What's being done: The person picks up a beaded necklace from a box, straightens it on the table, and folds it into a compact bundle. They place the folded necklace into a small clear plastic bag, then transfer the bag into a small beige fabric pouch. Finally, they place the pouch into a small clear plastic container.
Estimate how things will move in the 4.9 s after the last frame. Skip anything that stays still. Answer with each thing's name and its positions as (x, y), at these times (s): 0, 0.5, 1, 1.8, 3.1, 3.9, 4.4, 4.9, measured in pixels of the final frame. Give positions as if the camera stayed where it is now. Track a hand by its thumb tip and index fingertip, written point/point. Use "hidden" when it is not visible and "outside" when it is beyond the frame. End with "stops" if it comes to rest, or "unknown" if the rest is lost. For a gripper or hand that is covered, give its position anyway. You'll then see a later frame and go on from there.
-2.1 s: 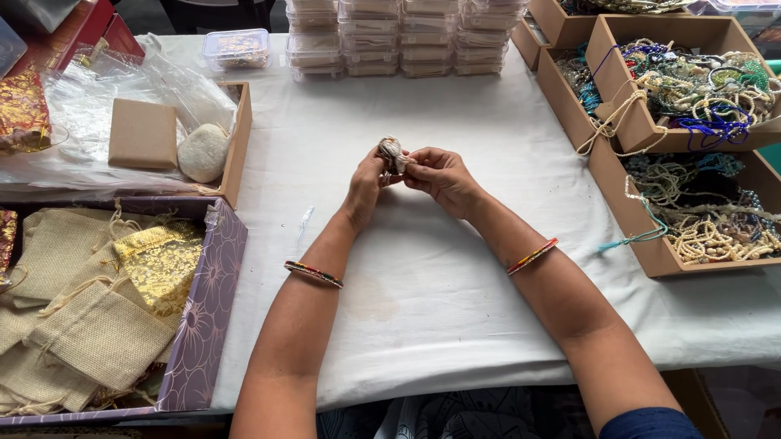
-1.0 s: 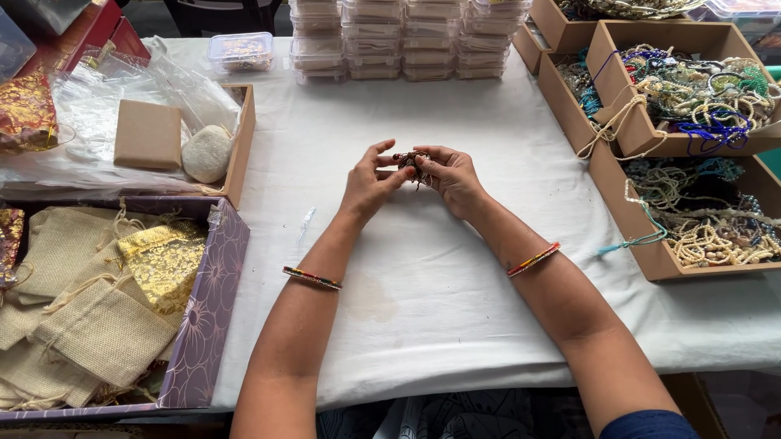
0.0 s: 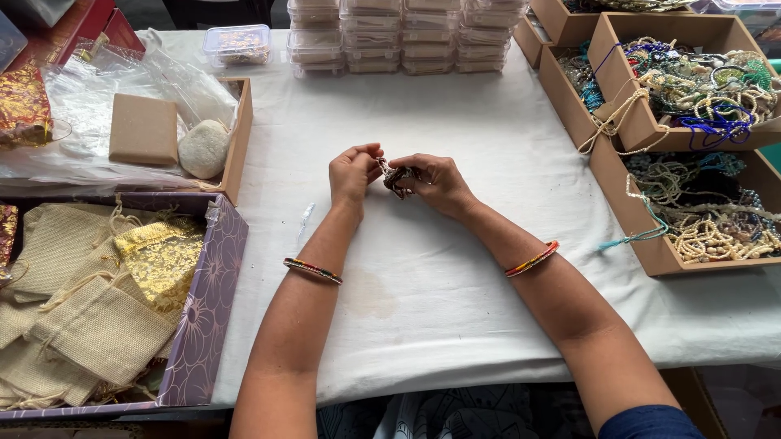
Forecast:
dark brown and white beaded necklace: (400, 178) (390, 184) (392, 183) (394, 163) (387, 190) (396, 163) (403, 159) (403, 174)
left hand: (372, 161)/(380, 150) (378, 165)/(380, 132) (385, 167)/(354, 110) (362, 136)/(403, 147) (376, 151)/(367, 125) (369, 137)/(399, 153) (407, 163)/(397, 146) (360, 133)/(344, 123)
right hand: (399, 182)/(390, 166) (395, 182)/(381, 166) (398, 183)/(385, 167) (402, 163)/(395, 147) (398, 180)/(379, 175) (400, 167)/(396, 156) (411, 162)/(408, 147) (406, 172)/(403, 161)

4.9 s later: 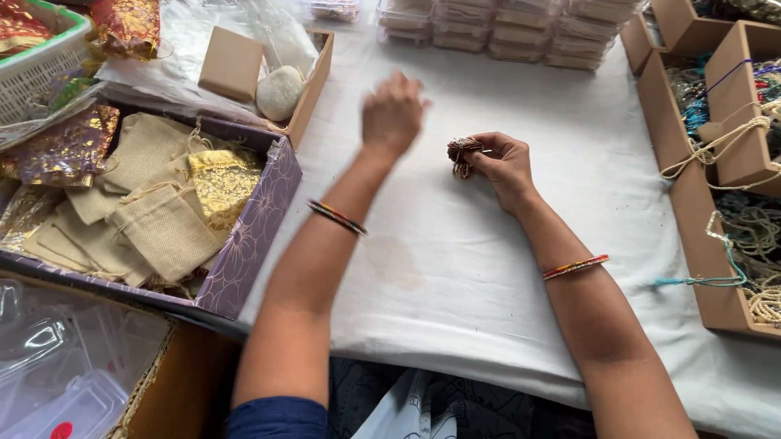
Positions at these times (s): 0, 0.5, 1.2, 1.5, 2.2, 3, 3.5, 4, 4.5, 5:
dark brown and white beaded necklace: (463, 154) (468, 153) (466, 153) (467, 154) (474, 144) (477, 125) (461, 164) (460, 172) (452, 162) (458, 148)
small clear plastic bag: hidden hidden hidden hidden outside (424, 113) (402, 122) (428, 109) (408, 119) (422, 127)
red and gold organza pouch: (127, 27) (143, 4) (143, 5) (152, 1) outside stops
left hand: (430, 104)/(416, 91) (153, 70)/(147, 58) (172, 77)/(176, 64) (172, 54)/(165, 68) outside (435, 149)/(430, 135) (432, 146)/(437, 142) (441, 168)/(468, 139) (451, 169)/(463, 142) (445, 138)/(437, 112)
right hand: (466, 152)/(466, 141) (471, 150)/(470, 140) (469, 151)/(468, 139) (472, 151)/(469, 139) (478, 142)/(478, 131) (486, 127)/(484, 116) (466, 160)/(462, 148) (460, 158)/(474, 152) (459, 155)/(476, 151) (461, 142)/(468, 140)

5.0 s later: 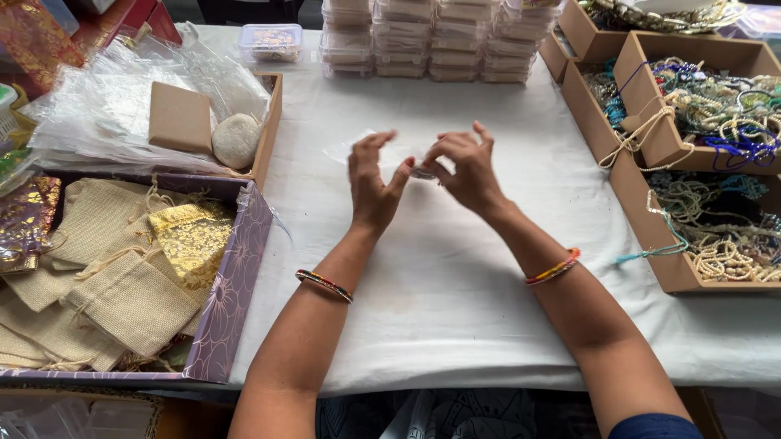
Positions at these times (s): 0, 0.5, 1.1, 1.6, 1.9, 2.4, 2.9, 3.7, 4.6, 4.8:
dark brown and white beaded necklace: (422, 172) (459, 185) (395, 174) (390, 179) (397, 188) (391, 187) (376, 171) (430, 195) (434, 196) (416, 181)
small clear plastic bag: (384, 156) (472, 160) (426, 139) (411, 147) (419, 161) (423, 165) (417, 158) (455, 159) (456, 149) (429, 132)
left hand: (410, 165)/(398, 141) (422, 171)/(388, 141) (400, 165)/(403, 156) (383, 157)/(388, 161) (400, 182)/(402, 164) (390, 167)/(401, 164) (370, 158)/(382, 146) (434, 203)/(424, 191) (444, 209)/(439, 197) (424, 187)/(424, 180)
right hand: (425, 166)/(430, 163) (499, 129)/(502, 131) (502, 124)/(483, 132) (473, 137)/(480, 117) (474, 132)/(469, 116) (457, 161)/(457, 153) (477, 150)/(474, 141) (489, 126)/(490, 127) (440, 158)/(440, 153) (439, 152)/(464, 116)

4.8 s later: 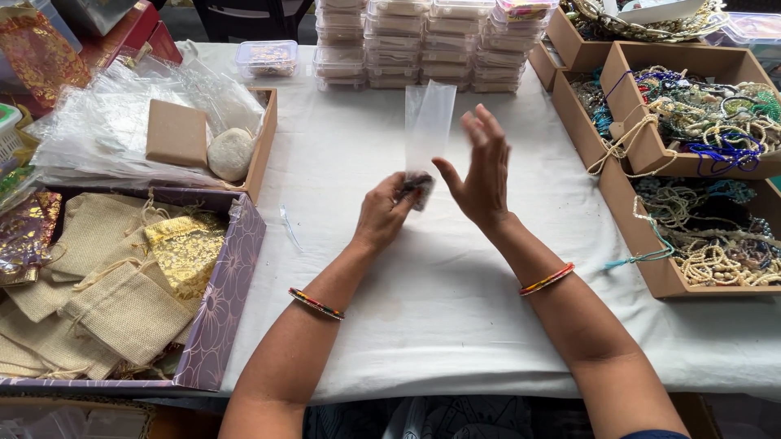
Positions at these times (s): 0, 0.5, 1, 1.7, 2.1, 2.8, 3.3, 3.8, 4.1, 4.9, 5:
dark brown and white beaded necklace: (414, 188) (419, 194) (424, 200) (411, 186) (389, 168) (406, 167) (381, 156) (400, 174) (409, 180) (418, 187) (417, 187)
small clear plastic bag: (426, 140) (414, 191) (427, 199) (409, 190) (394, 177) (409, 172) (384, 163) (401, 176) (410, 185) (418, 191) (416, 192)
left hand: (422, 194)/(422, 187) (399, 190)/(399, 185) (425, 201)/(429, 189) (397, 178)/(411, 184) (385, 166)/(392, 164) (406, 179)/(407, 165) (385, 172)/(381, 156) (403, 187)/(400, 172) (405, 194)/(409, 184) (405, 185)/(396, 173) (406, 186)/(398, 174)
right hand: (435, 159)/(458, 123) (434, 173)/(436, 181) (434, 186)/(426, 177) (416, 184)/(407, 178) (402, 196)/(401, 197) (404, 203)/(416, 181) (409, 206)/(399, 168) (405, 199)/(419, 195) (415, 192)/(426, 168) (413, 194)/(416, 167) (413, 193)/(414, 174)

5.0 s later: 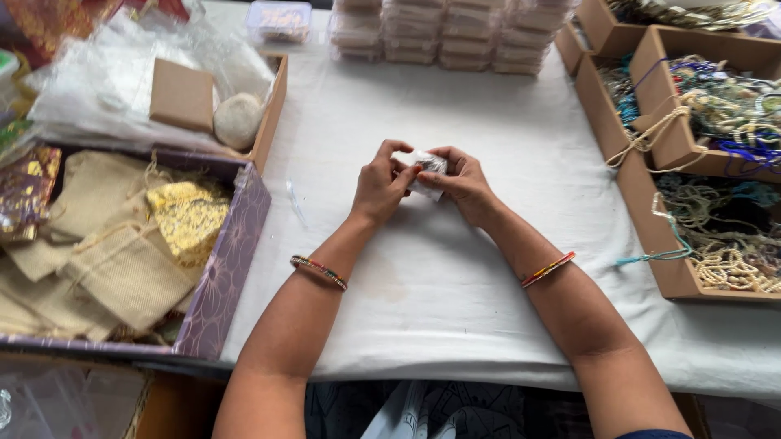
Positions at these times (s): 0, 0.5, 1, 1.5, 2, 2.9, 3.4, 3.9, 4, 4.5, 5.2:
dark brown and white beaded necklace: (428, 168) (423, 176) (420, 180) (420, 182) (423, 176) (428, 177) (430, 177) (438, 177) (439, 174) (441, 172) hidden
small clear plastic bag: (427, 173) (423, 179) (418, 182) (419, 186) (422, 180) (435, 193) (430, 177) (438, 177) (439, 174) (441, 172) (450, 170)
small beige jute drawstring pouch: (122, 277) (122, 277) (135, 303) (98, 222) (378, 123) (408, 159) (408, 142) (402, 150) (402, 147) (419, 134) (420, 142)
left hand: (417, 166)/(409, 153) (371, 140)/(348, 123) (104, 289)/(69, 257) (75, 231)/(41, 227) (373, 136)/(368, 140) (416, 175)/(423, 154) (405, 172)/(411, 144) (419, 182)/(428, 161) (417, 182)/(426, 159) (418, 175)/(424, 160) (428, 177)/(421, 160)
right hand: (424, 174)/(426, 154) (422, 169)/(421, 158) (416, 174)/(415, 162) (417, 177)/(415, 166) (419, 177)/(418, 162) (425, 179)/(443, 168) (438, 164)/(448, 164) (438, 164)/(454, 159) (437, 166)/(442, 155) (437, 161)/(451, 157) (429, 166)/(445, 160)

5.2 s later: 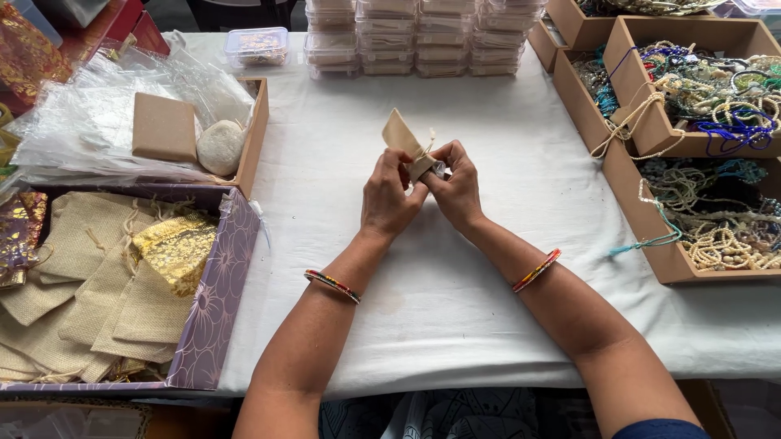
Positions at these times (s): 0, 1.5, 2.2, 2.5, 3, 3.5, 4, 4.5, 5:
small beige jute drawstring pouch: (406, 144) (411, 167) (412, 176) (413, 167) (414, 167) (410, 171) (400, 168) (398, 166) (399, 161)
left hand: (417, 178)/(409, 161) (405, 182)/(400, 181) (401, 170)/(403, 168) (424, 187)/(407, 161) (420, 192)/(410, 171) (414, 174)/(410, 168) (403, 165)/(403, 155) (407, 168)/(401, 155) (398, 159)/(388, 152)
right hand: (418, 167)/(432, 160) (416, 182)/(420, 171) (415, 202)/(404, 160) (419, 167)/(421, 158) (413, 176)/(412, 174) (423, 159)/(421, 178) (406, 182)/(410, 179) (403, 190)/(403, 182) (417, 173)/(415, 175)

